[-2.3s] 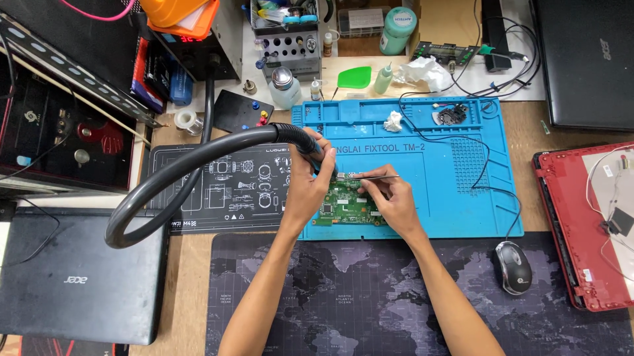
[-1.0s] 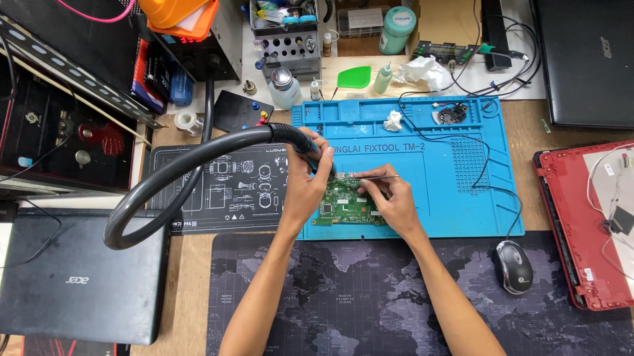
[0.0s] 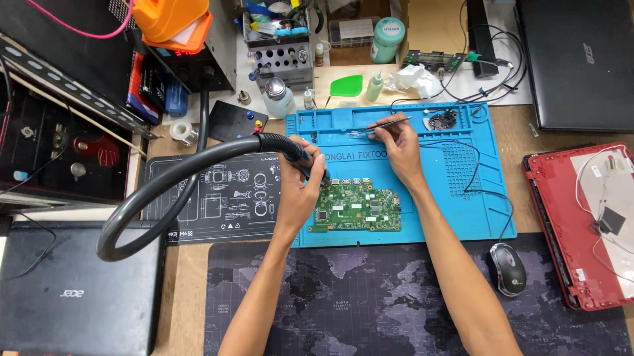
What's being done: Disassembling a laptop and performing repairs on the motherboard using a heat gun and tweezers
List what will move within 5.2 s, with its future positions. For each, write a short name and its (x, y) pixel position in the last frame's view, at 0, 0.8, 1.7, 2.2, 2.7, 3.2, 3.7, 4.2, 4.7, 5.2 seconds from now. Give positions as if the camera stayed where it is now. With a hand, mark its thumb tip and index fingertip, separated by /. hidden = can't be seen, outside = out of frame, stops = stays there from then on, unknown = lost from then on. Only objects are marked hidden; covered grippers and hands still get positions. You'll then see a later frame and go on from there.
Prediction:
metal tweezers: (384, 125) (382, 155) (365, 182) (365, 183) (376, 175) (381, 129) (382, 132) (381, 129) (378, 143) (362, 181)
right hand: (378, 128)/(376, 124) (378, 158)/(376, 154) (358, 185)/(355, 182) (358, 187)/(355, 184) (367, 178)/(363, 173) (375, 131)/(375, 127) (374, 135)/(374, 132) (375, 131)/(374, 129) (373, 144)/(371, 141) (356, 183)/(355, 180)

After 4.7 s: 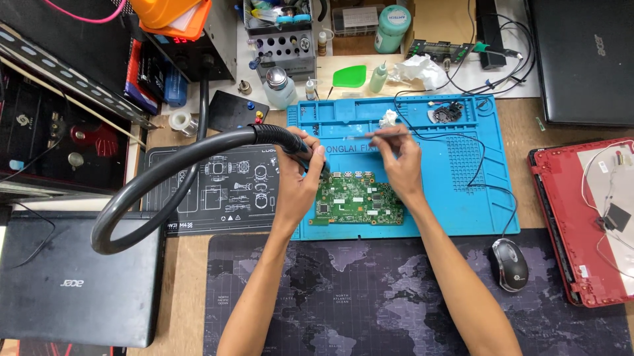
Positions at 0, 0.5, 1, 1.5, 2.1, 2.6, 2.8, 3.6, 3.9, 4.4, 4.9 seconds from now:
black hot air gun with hose: (298, 148) (297, 147) (302, 146) (302, 147) (303, 151) (311, 147) (310, 151) (305, 145) (311, 145) stops
metal tweezers: (380, 135) (364, 174) (365, 174) (365, 175) (379, 166) (424, 148) (420, 148) stops
left hand: (319, 148)/(308, 137) (318, 148)/(308, 137) (321, 147)/(313, 137) (323, 148)/(314, 137) (324, 151)/(314, 140) (330, 149)/(323, 137) (331, 153)/(324, 141) (325, 146)/(316, 135) (330, 147)/(323, 136) stops
right hand: (376, 136)/(373, 134) (358, 176)/(357, 173) (359, 177)/(357, 174) (359, 178)/(356, 175) (370, 171)/(368, 165) (417, 150)/(419, 144) stops

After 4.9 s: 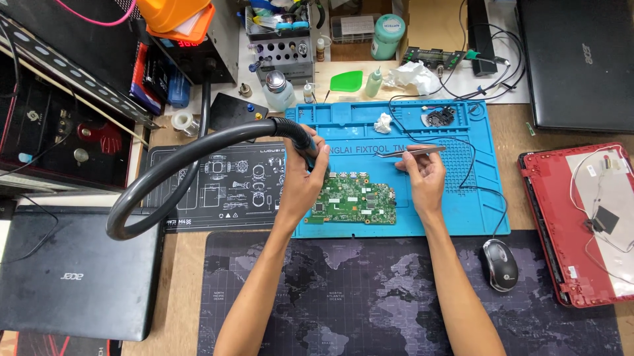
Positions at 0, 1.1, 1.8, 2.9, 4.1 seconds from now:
metal tweezers: (411, 151) (411, 151) (410, 152) (411, 151) (393, 165)
right hand: (407, 154)/(407, 148) (407, 154)/(407, 148) (406, 155)/(407, 149) (407, 155)/(407, 148) (385, 166)/(385, 160)

